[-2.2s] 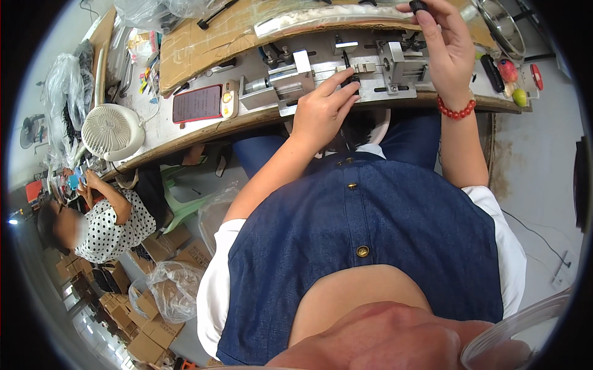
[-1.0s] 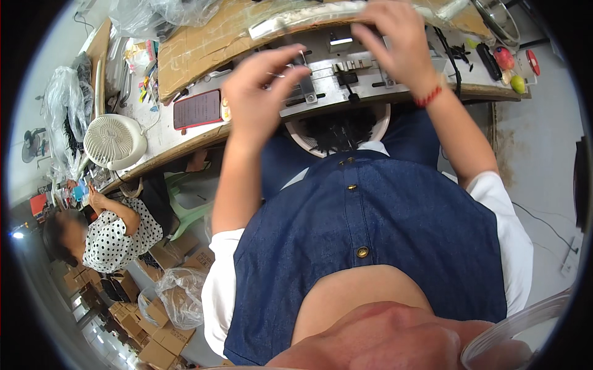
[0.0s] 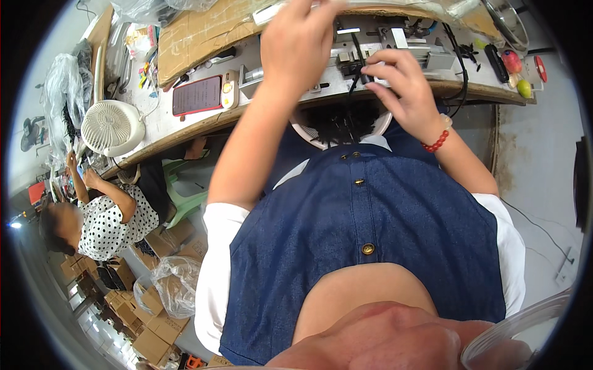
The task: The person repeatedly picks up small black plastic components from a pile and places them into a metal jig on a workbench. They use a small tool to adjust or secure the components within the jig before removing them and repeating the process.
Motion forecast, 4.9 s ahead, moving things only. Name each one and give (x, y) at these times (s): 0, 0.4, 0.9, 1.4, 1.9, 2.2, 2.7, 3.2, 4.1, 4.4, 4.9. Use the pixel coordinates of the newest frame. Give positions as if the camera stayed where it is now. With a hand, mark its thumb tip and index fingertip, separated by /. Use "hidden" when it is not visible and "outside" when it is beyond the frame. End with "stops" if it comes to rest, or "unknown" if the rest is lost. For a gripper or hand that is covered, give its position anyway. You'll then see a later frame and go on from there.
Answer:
black plastic wand cap: hidden hidden (335, 7) (352, 57) (362, 89) hidden hidden hidden hidden hidden hidden
black plastic wand cap: hidden hidden hidden hidden (364, 59) (351, 57) (354, 76) hidden hidden hidden hidden
left hand: (342, 17)/(347, 4) outside (338, 36)/(340, 18) (358, 85)/(362, 70) (278, 4)/outside outside outside (360, 88)/(358, 76) outside outside (354, 84)/(354, 67)
right hand: (370, 85)/(367, 70) (363, 85)/(356, 74) outside outside (373, 81)/(370, 68) (360, 85)/(356, 75) (362, 37)/(361, 24) outside (364, 87)/(357, 77) (357, 81)/(354, 67) outside

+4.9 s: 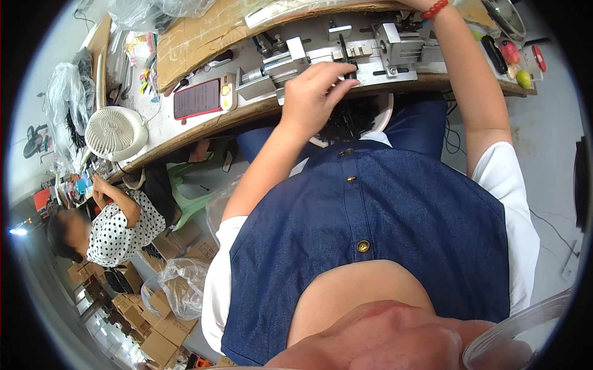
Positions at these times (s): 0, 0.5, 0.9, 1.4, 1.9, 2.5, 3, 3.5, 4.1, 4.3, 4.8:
black plastic wand cap: hidden hidden hidden (302, 0) (346, 53) hidden hidden hidden hidden hidden hidden
black plastic wand cap: hidden hidden hidden hidden hidden hidden hidden (347, 58) (342, 49) (352, 85) hidden
black plastic wand cap: hidden hidden hidden hidden hidden hidden hidden hidden hidden (369, 54) (344, 54)
left hand: (351, 80)/(350, 63) (357, 79)/(355, 63) outside (307, 14)/outside (355, 81)/(356, 68) outside outside (352, 85)/(352, 71) (353, 72)/(354, 55) (314, 1)/outside outside
right hand: outside outside (365, 84)/(359, 73) (370, 40)/(362, 28) outside (365, 84)/(359, 68) (353, 78)/(351, 64) outside outside (372, 62)/(368, 47) (362, 82)/(352, 73)

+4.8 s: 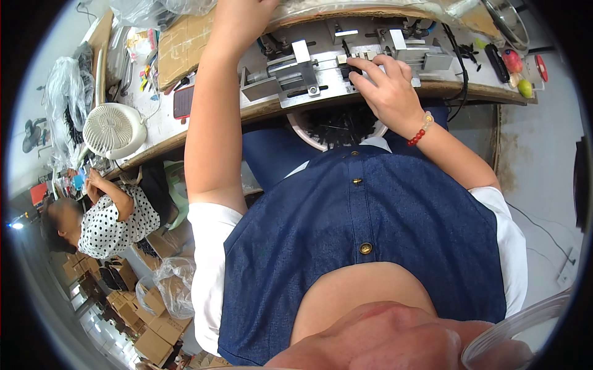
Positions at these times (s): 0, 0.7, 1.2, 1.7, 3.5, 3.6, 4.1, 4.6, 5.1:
black plastic wand cap: hidden (355, 61) (359, 81) hidden hidden hidden hidden hidden hidden
black plastic wand cap: hidden hidden (381, 28) (352, 70) hidden hidden hidden hidden hidden
black plastic wand cap: hidden hidden hidden hidden outside outside (357, 63) (354, 76) hidden
black plastic wand cap: hidden hidden hidden hidden hidden hidden hidden outside (346, 69)
left hand: outside (360, 87)/(363, 75) (355, 52)/(353, 38) outside (358, 87)/(360, 73) (358, 89)/(360, 70) outside outside (352, 94)/(351, 80)
right hand: (365, 87)/(356, 77) outside (396, 51)/(394, 35) (369, 85)/(361, 73) outside (399, 0)/outside (367, 92)/(362, 81) (366, 41)/(367, 27) outside

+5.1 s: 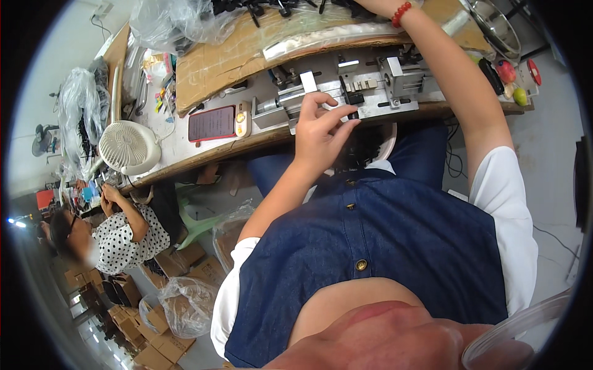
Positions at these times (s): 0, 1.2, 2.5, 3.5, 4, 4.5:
black plastic wand cap: hidden hidden hidden hidden (327, 37) (351, 86)
left hand: (354, 120)/(352, 107) (294, 7)/(291, 1) (359, 112)/(360, 102) outside (333, 59)/(332, 47) (358, 112)/(361, 98)
right hand: outside (367, 112)/(358, 103) outside (362, 110)/(359, 103) (363, 11)/(361, 2) outside

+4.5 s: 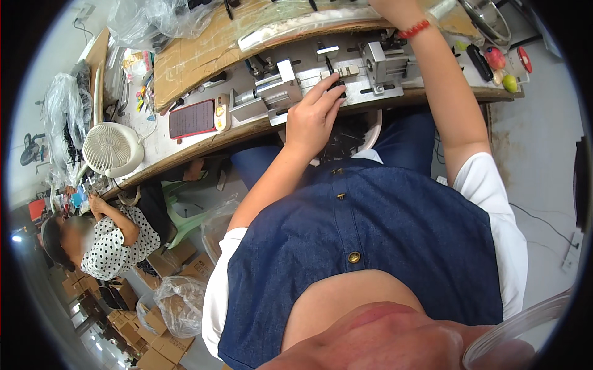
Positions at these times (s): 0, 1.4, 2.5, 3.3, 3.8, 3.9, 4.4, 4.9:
black plastic wand cap: hidden hidden hidden (334, 80) (335, 73) (334, 73) (343, 124) hidden
black plastic wand cap: hidden hidden hidden outside outside outside (342, 81) (333, 74)
left hand: (341, 100)/(343, 86) outside outside (341, 103)/(342, 86) (346, 99)/(346, 84) (346, 99)/(346, 81) (261, 18)/(259, 5) (266, 12)/outside
right hand: outside (375, 3)/outside (346, 102)/(340, 91) outside outside (432, 3)/outside (352, 103)/(347, 93) (343, 101)/(336, 86)

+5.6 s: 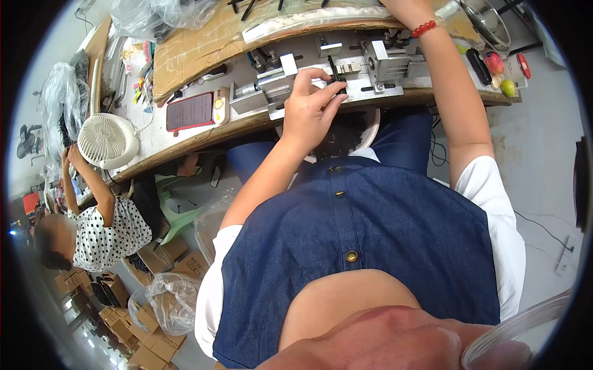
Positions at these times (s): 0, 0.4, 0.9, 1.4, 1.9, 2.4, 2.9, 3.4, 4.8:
black plastic wand cap: hidden (378, 3) (335, 74) (342, 92) hidden hidden hidden hidden hidden
black plastic wand cap: hidden hidden hidden (304, 27) (336, 70) hidden hidden hidden hidden
left hand: (342, 96)/(344, 83) (343, 97)/(344, 83) outside (306, 52)/(308, 36) (345, 98)/(348, 84) outside outside (328, 79)/(327, 57) outside
right hand: outside (386, 11)/(386, 1) (350, 100)/(340, 90) (355, 30)/(347, 16) outside (351, 100)/(348, 88) (341, 99)/(341, 85) outside (345, 98)/(343, 88)

